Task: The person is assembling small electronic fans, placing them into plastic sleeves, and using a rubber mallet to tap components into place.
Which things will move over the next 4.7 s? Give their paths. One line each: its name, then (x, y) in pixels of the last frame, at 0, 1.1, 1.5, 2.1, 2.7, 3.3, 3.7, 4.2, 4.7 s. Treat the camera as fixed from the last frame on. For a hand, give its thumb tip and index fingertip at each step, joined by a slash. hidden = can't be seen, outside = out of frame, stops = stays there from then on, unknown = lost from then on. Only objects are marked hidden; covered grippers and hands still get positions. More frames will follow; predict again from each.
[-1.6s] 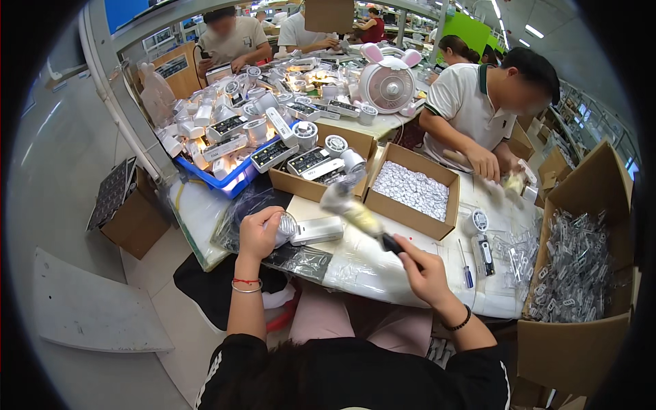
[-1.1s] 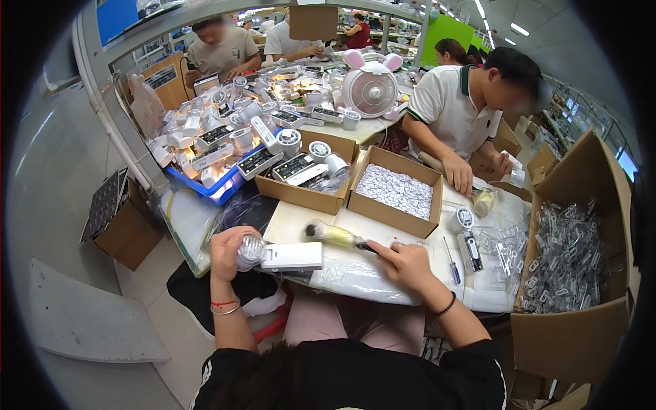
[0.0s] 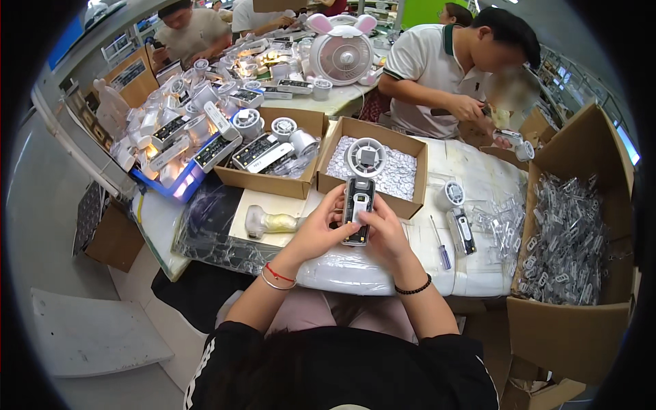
white handheld fan: (361, 193) (354, 196) (377, 196) (448, 211) (444, 223) stops
clear plastic fan cover: hidden hidden hidden hidden (507, 233) (395, 244) (354, 261) (346, 263) (340, 261)
small white button piece: hidden hidden hidden hidden hidden hidden hidden (378, 162) (351, 250)
left hand: (357, 226)/(350, 184) (351, 233)/(349, 185) (351, 230)/(350, 187) (341, 207)/(360, 216) (344, 215)/(361, 229) (346, 263)/(346, 232) (348, 269)/(351, 249) (349, 270)/(351, 251) (348, 270)/(348, 242)
right hand: (361, 208)/(354, 189) (349, 223)/(349, 192) (379, 220)/(389, 187) (446, 231)/(460, 209) (507, 229)/(515, 230) (398, 245)/(396, 237) (377, 168)/(369, 162) (379, 164)/(378, 158) (364, 254)/(360, 250)

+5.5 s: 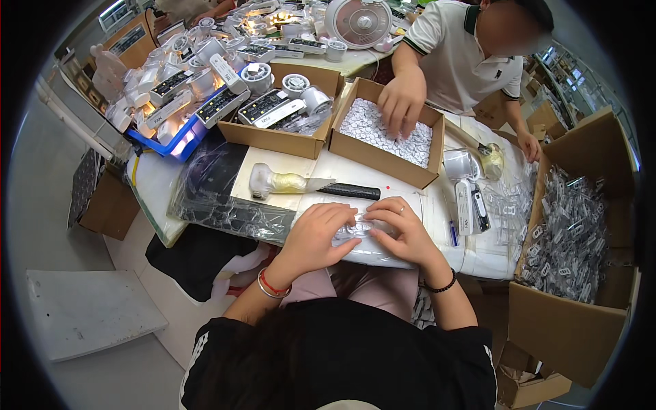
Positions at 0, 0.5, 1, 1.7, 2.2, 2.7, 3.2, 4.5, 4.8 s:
tape-wrapped mallet with black handle: (305, 184) (305, 184) (305, 184) (305, 172) (335, 181) (335, 181) (335, 181) (307, 174) (315, 164)
white handheld fan: (175, 82) (175, 82) (175, 82) (180, 77) (282, 132) (239, 180) (238, 193) (252, 185) (253, 187)
clear plastic fan cover: (358, 227) (358, 228) (319, 230) (253, 201) (253, 201) (253, 201) hidden hidden hidden
small white button piece: (359, 224) (361, 217) (330, 222) (264, 195) hidden hidden hidden hidden hidden
left hand: (357, 241)/(354, 220) (357, 238)/(358, 224) (243, 141)/(239, 123) (183, 81)/(171, 75) (234, 169)/(240, 145) (182, 151)/(218, 142) (210, 167)/(222, 166) stops
right hand: (374, 233)/(369, 220) (373, 238)/(369, 227) (340, 234)/(337, 223) (316, 188)/(315, 168) (284, 175)/(291, 132) (255, 202)/(251, 154) (252, 211)/(241, 177) (340, 209)/(331, 183) (347, 199)/(335, 175)

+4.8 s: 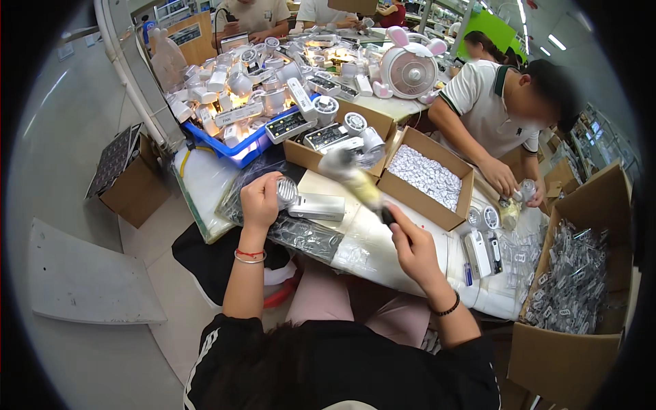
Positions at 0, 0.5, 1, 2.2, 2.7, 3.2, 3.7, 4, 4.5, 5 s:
tape-wrapped mallet with black handle: (369, 195) (371, 213) (352, 206) (346, 204) (346, 204) (346, 204) (371, 209) (347, 224) (328, 225) (350, 229)
white handheld fan: (310, 204) (310, 203) (310, 204) (390, 184) (390, 186) (363, 214) (291, 233) (288, 239) (290, 233) (293, 235)
left hand: (272, 173)/(280, 174) (273, 172)/(280, 174) (273, 171)/(281, 174) (392, 225)/(383, 182) (390, 224)/(386, 180) (361, 235)/(336, 175) (285, 248)/(254, 234) (289, 249)/(258, 236) (291, 246)/(261, 231) (289, 245)/(260, 228)
right hand: (390, 230)/(385, 207) (397, 240)/(391, 218) (379, 230)/(373, 211) (390, 210)/(387, 186) (386, 213)/(387, 186) (376, 232)/(362, 215) (385, 230)/(381, 203) (369, 247)/(356, 215) (355, 244)/(336, 218) (378, 240)/(363, 215)

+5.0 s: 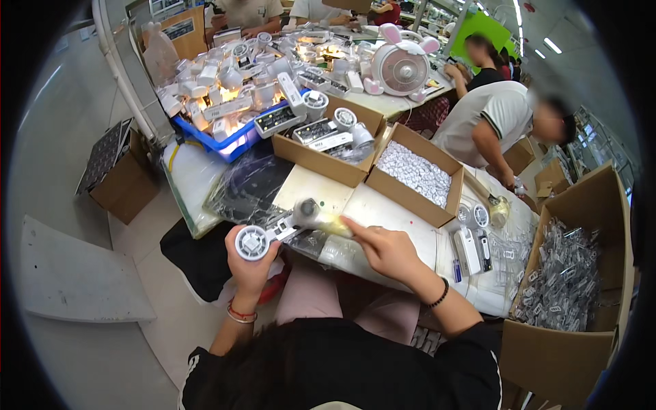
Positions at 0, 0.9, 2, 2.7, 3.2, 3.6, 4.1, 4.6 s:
tape-wrapped mallet with black handle: (336, 225) (356, 218) stops
white handheld fan: (279, 232) (371, 203) (396, 192) (482, 213) stops
clear plastic fan cover: hidden hidden hidden hidden hidden (509, 254) (499, 236) (384, 249)
left hand: (276, 242)/(246, 225) (357, 209)/(352, 149) (382, 212)/(384, 185) (380, 198)/(383, 176) (381, 201)/(390, 189) (383, 208)/(394, 196) (397, 237)/(406, 201) (374, 261)/(387, 241)
right hand: (364, 235)/(349, 211) (369, 232)/(361, 206) (383, 223)/(388, 193) (469, 232)/(483, 214) (501, 264)/(510, 258) (508, 265)/(509, 248) (477, 242)/(491, 222) (429, 184)/(433, 176)

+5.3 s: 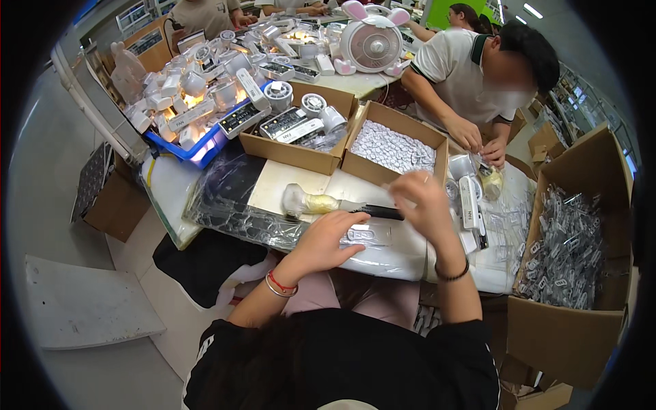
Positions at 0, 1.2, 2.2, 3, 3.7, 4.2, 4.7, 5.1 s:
tape-wrapped mallet with black handle: (337, 205) (337, 205) (337, 205) (337, 205) (329, 192) (381, 216) stops
white handheld fan: hidden hidden hidden hidden (257, 79) (341, 171) (298, 181) (297, 195)
clear plastic fan cover: (365, 235) (361, 236) (364, 236) (325, 227) (307, 205) (307, 205) (307, 205) hidden
small white button piece: (387, 188) (366, 233) (366, 234) (323, 229) (306, 208) (306, 208) hidden hidden
left hand: (361, 246)/(366, 216) (363, 248)/(359, 234) (363, 248)/(360, 235) (264, 105)/(248, 98) (258, 96)/(264, 100) (289, 163)/(300, 144) (265, 137)/(289, 147) (293, 169)/(294, 165)
right hand: (398, 192)/(398, 187) (376, 243)/(376, 236) (375, 242)/(375, 236) (342, 243)/(341, 233) (327, 203)/(327, 184) (365, 175)/(333, 181) (317, 208)/(317, 175) (312, 212)/(304, 185)

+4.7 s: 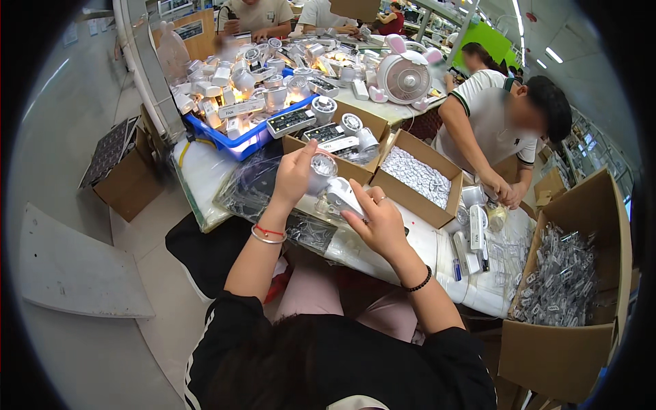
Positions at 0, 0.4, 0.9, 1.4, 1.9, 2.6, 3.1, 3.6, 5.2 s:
tape-wrapped mallet with black handle: (404, 230) (404, 230) (351, 194) (367, 209) (367, 216) (361, 220) (338, 228) (343, 220) (380, 215)
white handheld fan: (334, 187) (330, 200) (329, 203) (298, 202) (296, 199) (296, 203) (292, 203) (295, 200) (299, 203)
left hand: (314, 141)/(330, 155) (332, 175)/(331, 172) (319, 180)/(319, 176) (283, 175)/(282, 172) (277, 169)/(281, 167) (278, 175)/(281, 171) stops
right hand: (347, 214)/(352, 184) (339, 218)/(337, 192) (353, 219)/(356, 193) (402, 241)/(395, 243) (401, 255)/(383, 260) (393, 257)/(380, 261) (369, 269)/(366, 276) (364, 265)/(362, 276) (398, 255)/(396, 264)

